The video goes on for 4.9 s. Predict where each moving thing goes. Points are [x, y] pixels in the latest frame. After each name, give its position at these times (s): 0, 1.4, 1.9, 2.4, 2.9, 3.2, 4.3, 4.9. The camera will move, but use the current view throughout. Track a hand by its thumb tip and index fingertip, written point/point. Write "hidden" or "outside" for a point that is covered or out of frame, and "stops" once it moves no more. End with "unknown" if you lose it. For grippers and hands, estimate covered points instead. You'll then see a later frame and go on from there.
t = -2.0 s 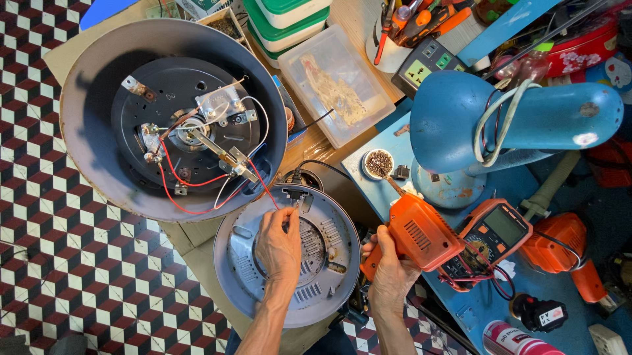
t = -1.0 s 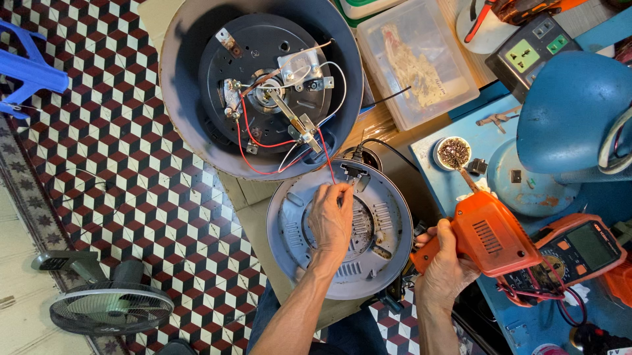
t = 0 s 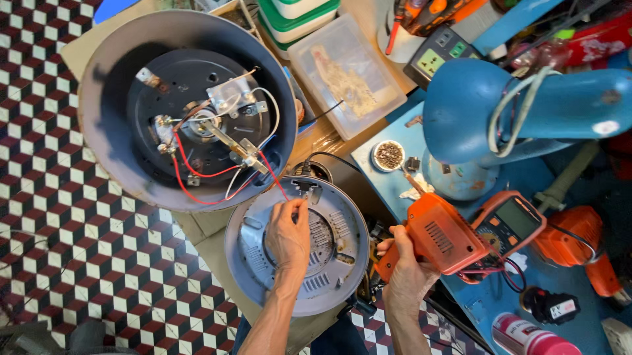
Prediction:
orange soldering gun: [439, 235] outside outside outside stops
red wire: [274, 176] [258, 170] [259, 170] [271, 176] [274, 173] [273, 174] [263, 178] [259, 177]
left hand: [305, 204]/[301, 204] [291, 193]/[287, 196] [291, 193]/[287, 195] [300, 195]/[297, 195] [304, 198]/[301, 197] [304, 200]/[301, 200] [298, 200]/[293, 200] [300, 196]/[297, 195]
right hand: [402, 229]/[407, 223] outside outside outside [368, 282]/[378, 271] [370, 252]/[375, 243] [356, 243]/[360, 240] [343, 211]/[363, 216]

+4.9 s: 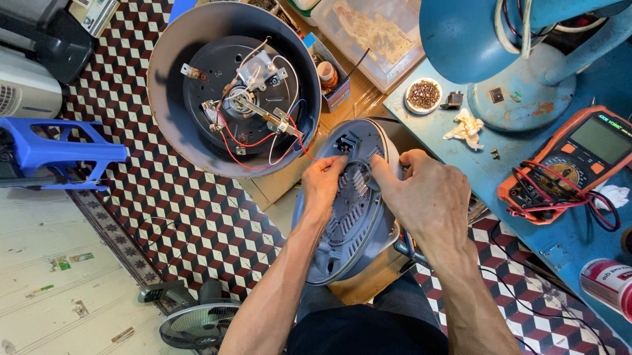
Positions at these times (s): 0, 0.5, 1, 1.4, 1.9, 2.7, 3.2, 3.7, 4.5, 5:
round gray vented base cover: [346, 202] [346, 199] [347, 198] [345, 197] [344, 195] [336, 193] [323, 189] [330, 177] [341, 188] [335, 187]
black headlamp flashlight: [628, 241] [628, 241] [628, 241] [628, 241] [628, 241] [628, 241] [628, 241] [628, 241] outside outside
red wire: [301, 144] [300, 143] [302, 143] [302, 143] [301, 141] [317, 162] stops
left hand: [345, 157]/[343, 158] [345, 156]/[347, 157] [348, 159]/[348, 160] [346, 160]/[347, 161] [348, 159]/[349, 163] [242, 225]/[242, 216] [274, 224]/[316, 224] [290, 203]/[317, 204] [292, 224]/[315, 211] [281, 222]/[304, 211]
right hand: [374, 160]/[401, 164] [368, 149]/[401, 160] [371, 151]/[405, 161] [367, 147]/[400, 171] [373, 144]/[405, 154] [396, 158]/[411, 174] [388, 158]/[399, 178] [560, 288]/[555, 268] outside outside

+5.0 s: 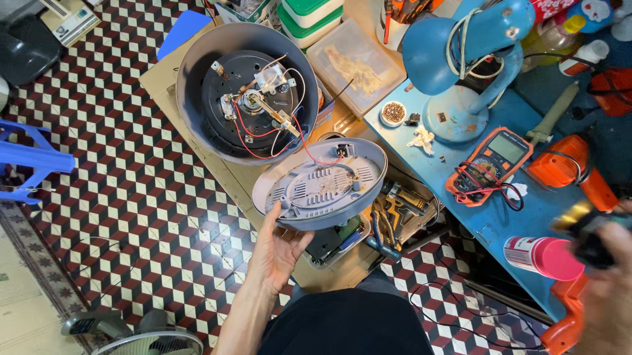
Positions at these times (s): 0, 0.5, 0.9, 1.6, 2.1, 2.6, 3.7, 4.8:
round gray vented base cover: [321, 183] [326, 183] [323, 182] [320, 180] [322, 184] [322, 204] [331, 207] [349, 201]
black headlamp flashlight: [591, 235] [410, 152] [392, 155] [391, 144] [392, 149] [404, 189] [401, 226] [412, 233]
left hand: [276, 206]/[291, 205] [267, 209]/[282, 212] [260, 205]/[278, 211] [252, 199]/[268, 205] [259, 210]/[275, 215] [280, 249]/[294, 243] [289, 255]/[306, 251] [320, 257]/[335, 248]
right hand: [594, 226]/[609, 211] [397, 150]/[428, 118] [383, 153]/[413, 119] [384, 144]/[413, 112] [385, 145]/[411, 118] [389, 182]/[416, 161] [381, 220]/[419, 200] [395, 231]/[431, 214]

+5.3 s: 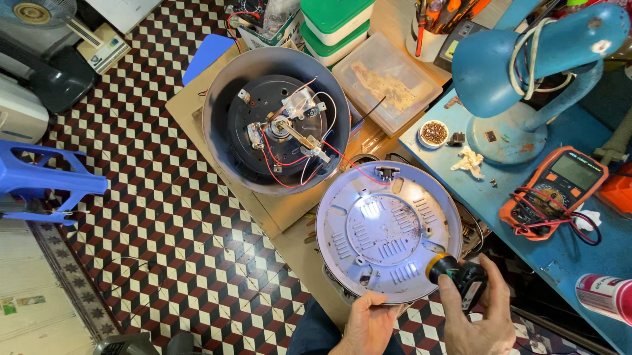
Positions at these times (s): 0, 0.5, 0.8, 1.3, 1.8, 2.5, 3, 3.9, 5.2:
round gray vented base cover: [388, 232] [385, 222] [383, 229] [364, 223] stops
black headlamp flashlight: [460, 278] [451, 277] [437, 266] [411, 221] [375, 159] [368, 167] [437, 207] [416, 223] [445, 261]
left hand: [383, 295]/[392, 274] [366, 268]/[378, 261] [337, 272]/[349, 274] [328, 197]/[328, 189] [315, 162]/[306, 149] [319, 158]/[314, 147] [366, 208]/[361, 200] [373, 204]/[374, 205] [292, 226]/[280, 217]
right hand: [443, 281]/[483, 258] [437, 278]/[472, 260] [423, 267]/[462, 249] [398, 229]/[431, 201] [360, 173]/[393, 136] [352, 182]/[382, 146] [419, 210]/[456, 187] [400, 227]/[434, 205] [424, 259]/[468, 252]

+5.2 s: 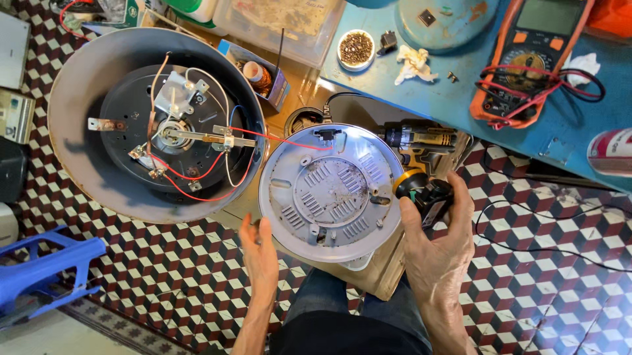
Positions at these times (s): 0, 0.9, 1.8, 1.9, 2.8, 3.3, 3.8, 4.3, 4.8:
round gray vented base cover: [331, 192] [335, 216] [326, 216] [325, 216] [331, 207] [330, 197] [326, 195] [310, 218] [268, 249]
rice cooker body with exposed wiring: [158, 125] [158, 125] [158, 125] [158, 125] [158, 125] [158, 125] [158, 125] [158, 125] [183, 128]
black headlamp flashlight: [427, 196] [460, 210] [401, 180] [405, 180] [418, 208] [419, 225] [433, 237] [413, 220] [397, 210]
left hand: [264, 221]/[252, 215] [270, 217]/[287, 218] [275, 210]/[295, 214] [274, 210]/[294, 212] [265, 219]/[278, 225] [268, 205]/[279, 207] [266, 180]/[274, 177] [259, 192]/[263, 186] [219, 189]/[233, 192]
right hand: [403, 204]/[449, 174] [433, 211]/[499, 169] [374, 163]/[442, 121] [377, 164]/[446, 121] [398, 195]/[447, 169] [401, 219]/[436, 190] [413, 227]/[443, 204] [400, 221]/[421, 190] [385, 211]/[405, 181]

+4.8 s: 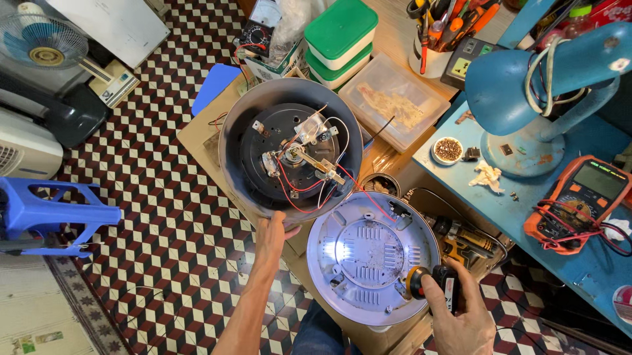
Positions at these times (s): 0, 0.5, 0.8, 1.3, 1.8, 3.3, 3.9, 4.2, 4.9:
round gray vented base cover: [373, 258] [373, 258] [373, 258] [340, 259] [361, 270] [381, 252] stops
black headlamp flashlight: [436, 285] [444, 290] [448, 290] [456, 295] [457, 299] [445, 305] [467, 300] [490, 303] outside
left hand: [284, 207]/[289, 214] [250, 192]/[219, 161] [257, 194]/[222, 178] [288, 259]/[263, 255] [306, 296]/[285, 275] [351, 291]/[335, 281] [310, 276]/[293, 273] [331, 257]/[326, 237] [372, 230]/[396, 230]
right hand: [427, 281]/[448, 263] [437, 282]/[456, 269] [441, 281]/[459, 270] [449, 290]/[466, 278] [448, 293]/[464, 279] [444, 295]/[460, 287] [474, 291]/[483, 279] [494, 303]/[516, 292] outside

